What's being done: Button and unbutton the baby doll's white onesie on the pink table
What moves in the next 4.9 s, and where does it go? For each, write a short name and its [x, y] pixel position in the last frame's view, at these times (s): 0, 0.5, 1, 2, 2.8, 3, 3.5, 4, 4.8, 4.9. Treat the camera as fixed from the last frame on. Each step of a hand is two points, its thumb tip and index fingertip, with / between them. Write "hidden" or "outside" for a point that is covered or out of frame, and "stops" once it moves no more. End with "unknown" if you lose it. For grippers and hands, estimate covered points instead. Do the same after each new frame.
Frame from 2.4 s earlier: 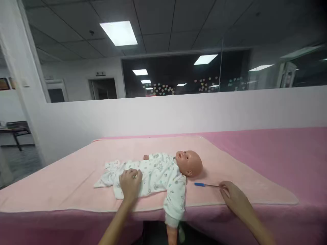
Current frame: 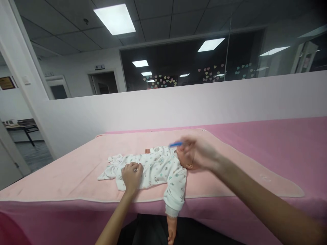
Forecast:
thermometer with blue end: [182, 143] [171, 179] [196, 147] [197, 175] [199, 176] stops
left hand: [140, 164]/[141, 171] [140, 164]/[141, 171] [140, 165]/[141, 172] [136, 165]/[138, 173] [157, 160]/[158, 156] [161, 156]/[164, 154] [168, 158]/[170, 157] stops
right hand: [183, 135]/[180, 140] [178, 149]/[177, 158] [191, 148]/[187, 157] [205, 166]/[204, 172] [171, 160]/[163, 156] [172, 159]/[165, 154] [173, 158]/[167, 156] stops

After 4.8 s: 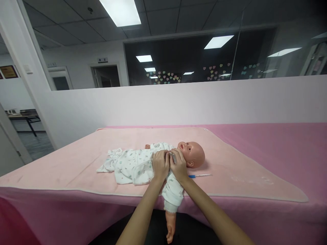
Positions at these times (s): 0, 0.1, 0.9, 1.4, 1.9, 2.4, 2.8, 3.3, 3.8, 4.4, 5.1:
left hand: [168, 154]/[170, 155] [168, 154]/[170, 154] [162, 154]/[165, 153] [159, 160]/[162, 160] [159, 156]/[160, 156] [160, 160]/[163, 158] [160, 158]/[162, 157] [161, 158]/[162, 157] [159, 158]/[160, 152] [148, 163]/[149, 162] [144, 163]/[148, 160]
right hand: [173, 156]/[168, 152] [173, 156]/[169, 152] [176, 157]/[170, 151] [177, 157]/[170, 153] [168, 159]/[168, 155] [168, 157]/[168, 159] stops

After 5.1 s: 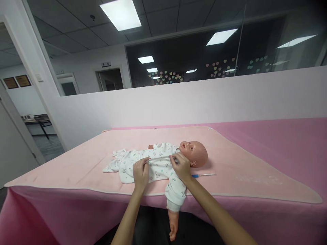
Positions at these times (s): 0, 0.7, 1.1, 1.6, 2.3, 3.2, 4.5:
thermometer with blue end: [203, 175] [203, 175] [203, 175] [200, 168] [195, 157] hidden hidden
left hand: [147, 163]/[151, 160] [151, 162]/[152, 160] [148, 161]/[145, 160] [155, 151]/[158, 148] [157, 138]/[158, 141] [146, 141]/[153, 140] [159, 144]/[160, 147]
right hand: [172, 157]/[171, 160] [172, 157]/[171, 160] [172, 157]/[171, 159] [190, 165]/[184, 161] [208, 158]/[204, 158] [175, 142]/[173, 143] [194, 145]/[187, 148]

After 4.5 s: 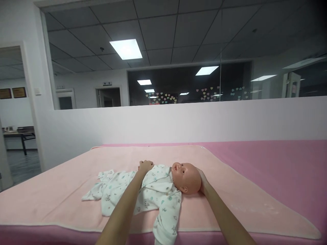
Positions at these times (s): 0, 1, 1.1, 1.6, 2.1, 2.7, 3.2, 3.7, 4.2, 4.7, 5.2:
right hand: [188, 167]/[181, 170] [193, 168]/[184, 167] [194, 168]/[185, 167] [194, 168]/[186, 167] [192, 167]/[183, 168] [195, 166]/[185, 168] [194, 166]/[184, 168] [195, 166]/[186, 167] [205, 166]/[196, 164] [194, 165]/[184, 168] [196, 165]/[185, 167]

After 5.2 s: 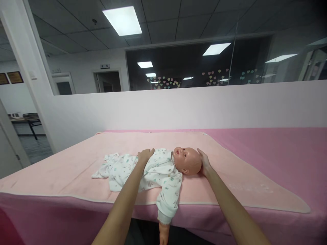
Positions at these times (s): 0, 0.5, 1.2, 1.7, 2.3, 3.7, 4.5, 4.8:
right hand: [197, 149]/[186, 151] [194, 149]/[183, 152] [203, 149]/[197, 147] [195, 149]/[185, 151] stops

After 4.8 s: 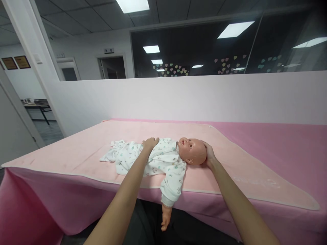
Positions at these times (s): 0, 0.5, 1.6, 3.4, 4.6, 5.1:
thermometer with blue end: hidden hidden hidden [170, 138] [201, 173] [201, 173]
left hand: [158, 139]/[156, 144] [158, 139]/[156, 144] [172, 154]/[175, 147] unknown
right hand: [199, 142]/[191, 143] [203, 141]/[197, 141] [200, 140]/[190, 142] [191, 138]/[187, 148] [166, 147]/[162, 149] [170, 151]/[164, 149]

